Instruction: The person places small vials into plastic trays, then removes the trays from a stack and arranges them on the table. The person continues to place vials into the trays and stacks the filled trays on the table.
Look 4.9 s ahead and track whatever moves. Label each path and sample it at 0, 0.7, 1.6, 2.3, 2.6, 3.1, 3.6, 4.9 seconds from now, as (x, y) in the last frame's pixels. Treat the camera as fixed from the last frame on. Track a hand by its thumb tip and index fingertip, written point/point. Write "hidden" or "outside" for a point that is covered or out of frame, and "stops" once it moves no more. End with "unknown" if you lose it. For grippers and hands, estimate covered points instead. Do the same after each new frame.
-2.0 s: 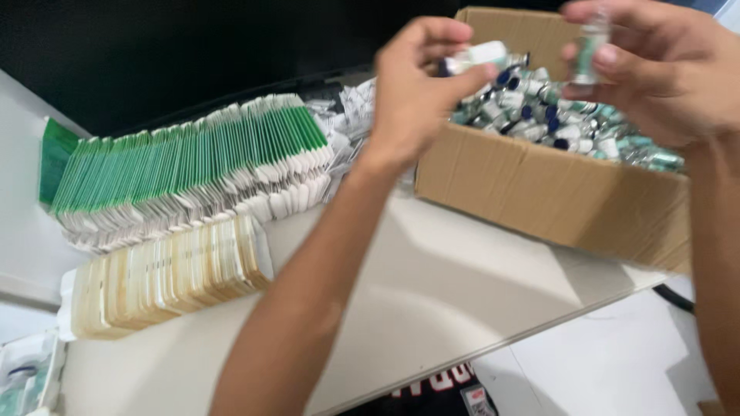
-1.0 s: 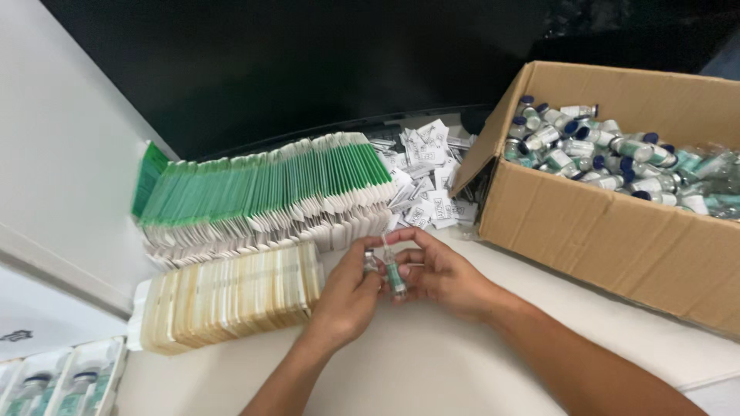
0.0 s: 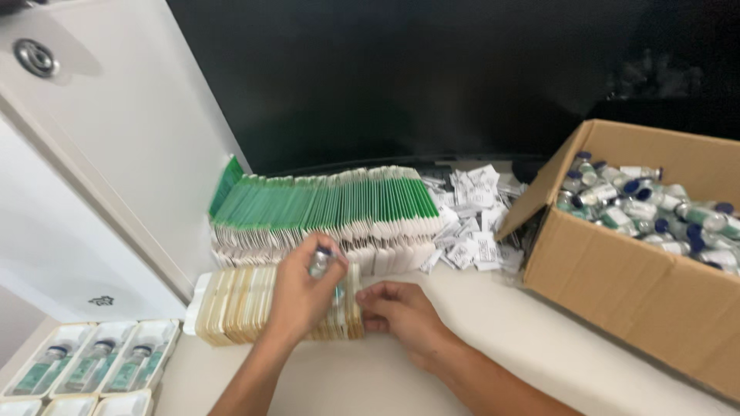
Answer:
glass vial with blue cap: (320, 261) (315, 276) (346, 312) (354, 329) (352, 335) (354, 338) (352, 338) (346, 333)
stack of nested plastic trays: (272, 304) (272, 304) (288, 331) (282, 325) (282, 325) (289, 324) (289, 318) (287, 316)
left hand: (344, 258)/(339, 255) (341, 272)/(325, 268) (366, 322)/(346, 305) (370, 338)/(355, 317) (370, 342)/(353, 321) (376, 345)/(359, 325) (374, 342)/(355, 330) (368, 343)/(353, 323)
right hand: (362, 295)/(359, 303) (372, 303)/(368, 305) (380, 336)/(378, 329) (379, 346)/(379, 333) (380, 346)/(375, 338) (378, 338)/(376, 339) (374, 347)/(376, 337) (374, 338)/(371, 326)

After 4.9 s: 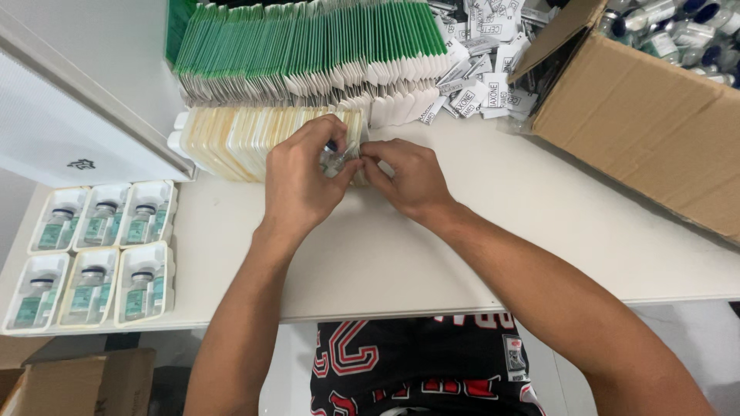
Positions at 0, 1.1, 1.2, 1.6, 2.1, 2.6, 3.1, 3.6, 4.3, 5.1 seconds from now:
glass vial with blue cap: (331, 155) (329, 155) (330, 154) (329, 153) (331, 152) (333, 156) (327, 153) (323, 153) (319, 152) (314, 152)
stack of nested plastic trays: (268, 143) (267, 141) (267, 141) (266, 141) (267, 141) (267, 139) (269, 146) (268, 148) (265, 150) (253, 145)
left hand: (358, 166)/(339, 142) (350, 150)/(331, 145) (351, 150)/(331, 144) (349, 151)/(330, 144) (351, 148)/(330, 144) (353, 150)/(330, 144) (352, 158)/(331, 135) (350, 162)/(330, 136) (344, 165)/(337, 136) (355, 153)/(330, 123)
right hand: (366, 162)/(363, 149) (356, 151)/(350, 147) (358, 149)/(349, 148) (356, 144)/(356, 145) (357, 144)/(359, 142) (360, 146)/(363, 145) (359, 145)/(366, 144) (359, 135)/(358, 146) (360, 131)/(361, 145) (420, 162)/(427, 162)

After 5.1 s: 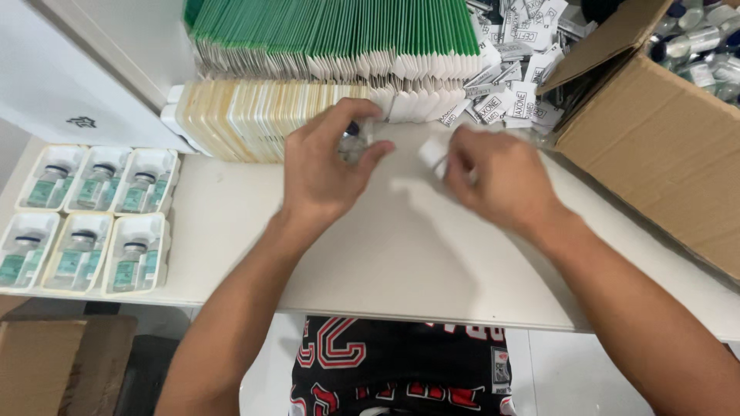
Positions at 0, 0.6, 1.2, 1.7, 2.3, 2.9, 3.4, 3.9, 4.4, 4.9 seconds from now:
glass vial with blue cap: (350, 139) (419, 128) (421, 146) (421, 159) (423, 174) (424, 173) (425, 173) (419, 174) (420, 176) (421, 162)
glass ampoule with green label: hidden (443, 151) (443, 162) (464, 158) (456, 157) (459, 150) (462, 158) (460, 160) (454, 161) (457, 165)
white plastic tray: (439, 156) (453, 182) (453, 182) (453, 182) (453, 167) (450, 165) (448, 161) (441, 162) (442, 163) (449, 159)
left hand: (392, 145)/(372, 110) (446, 108)/(448, 123) (444, 134)/(454, 147) (429, 166)/(445, 138) (428, 184)/(431, 164) (428, 182)/(433, 152) (428, 182)/(429, 144) (423, 184)/(423, 147) (428, 187)/(425, 149) (444, 173)/(436, 128)
right hand: (455, 162)/(462, 163) (427, 192)/(455, 113) (431, 207)/(457, 119) (450, 206)/(480, 123) (449, 203)/(470, 123) (445, 199)/(466, 111) (458, 207)/(458, 119) (453, 213)/(454, 130) (445, 215)/(450, 134) (448, 206)/(453, 126)

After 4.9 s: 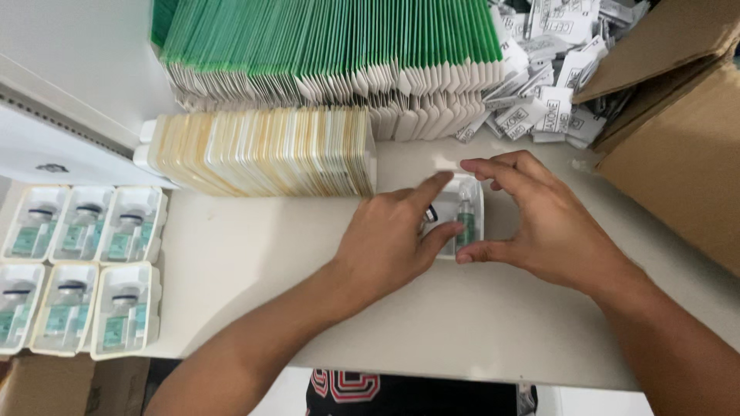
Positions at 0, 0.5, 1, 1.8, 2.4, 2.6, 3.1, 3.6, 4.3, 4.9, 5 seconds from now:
glass vial with blue cap: (429, 216) (457, 224) (465, 207) (448, 237) (218, 307) (122, 336) outside outside outside stops
glass ampoule with green label: (466, 222) (466, 222) (466, 222) (466, 222) (254, 275) (180, 293) outside outside outside stops
white plastic tray: (458, 215) (458, 215) (458, 215) (459, 227) (431, 253) (349, 278) outside outside outside stops
white tray with vial and ampoule: (125, 309) (125, 309) (125, 309) (125, 309) (125, 309) (125, 309) (125, 309) (125, 309) (150, 316) (145, 349) (138, 354)
left hand: (456, 230)/(445, 173) (452, 223)/(461, 171) (462, 254)/(463, 165) (445, 278)/(448, 206) (457, 292)/(437, 217) (379, 314)/(394, 270) (32, 335)/outside outside outside outside outside
right hand: (462, 264)/(466, 167) (453, 258)/(473, 192) (467, 247)/(476, 175) (474, 281)/(471, 178) (469, 279)/(440, 200) (452, 275)/(428, 217) (414, 280)/(396, 235) (263, 385)/(238, 375) outside outside outside

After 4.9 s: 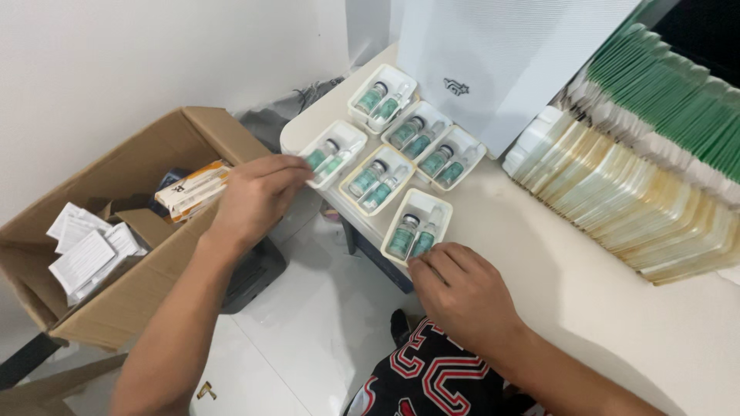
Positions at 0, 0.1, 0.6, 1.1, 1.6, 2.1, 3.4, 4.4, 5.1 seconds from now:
stack of nested plastic trays: (624, 196) (624, 196) (624, 196) (624, 196) (624, 196) (624, 196) (615, 206) (602, 256) (598, 284)
white plastic tray: (383, 97) (383, 97) (383, 97) (410, 102) (408, 107) (404, 109) hidden hidden hidden
white tray with vial and ampoule: (332, 155) (317, 155) (424, 137) (434, 119) stops
white tray with vial and ampoule: (416, 229) (420, 229) (471, 165) (469, 160) (464, 158) (463, 158) (480, 148) stops
cream tray with vial and ampoule: (377, 181) (377, 181) (377, 181) (377, 181) (377, 181) (383, 186) (549, 117) hidden hidden
left hand: (302, 180)/(310, 173) (290, 184)/(299, 176) (395, 163)/(407, 156) (404, 96)/(401, 63) (401, 100)/(401, 66) (381, 222)/(385, 203) outside outside outside
right hand: (418, 276)/(414, 261) (423, 277)/(420, 264) (470, 204)/(473, 198) (453, 199)/(461, 175) (453, 200)/(458, 172) (451, 203)/(458, 175) outside outside outside

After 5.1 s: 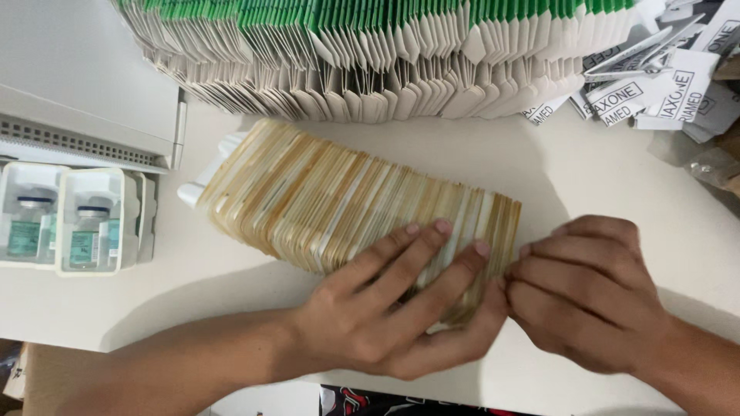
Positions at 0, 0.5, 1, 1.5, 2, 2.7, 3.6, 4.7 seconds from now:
stack of nested plastic trays: (356, 220) (355, 224) (319, 190) (349, 207) (354, 216) (319, 181) (356, 226) (333, 170)
empty yellow-rimmed plastic tray: hidden (517, 281) (538, 270) (665, 201) stops
empty yellow-rimmed plastic tray: hidden hidden hidden hidden (510, 259) (556, 262) (553, 194) (553, 194)
empty yellow-rimmed plastic tray: hidden hidden hidden hidden hidden hidden (514, 252) (530, 320)
left hand: (477, 298)/(492, 286) (489, 312)/(491, 292) (441, 244)/(459, 229) (474, 274)/(473, 249) (490, 306)/(488, 278) (442, 230)/(456, 215) (476, 268)/(497, 236) (448, 242)/(462, 226)
right hand: (505, 271)/(517, 289) (522, 318)/(525, 302) (554, 254)/(565, 264) (507, 283)/(502, 274) (529, 330)/(518, 304) (601, 307)/(609, 297) (509, 264)/(524, 264) (588, 339)/(603, 348)

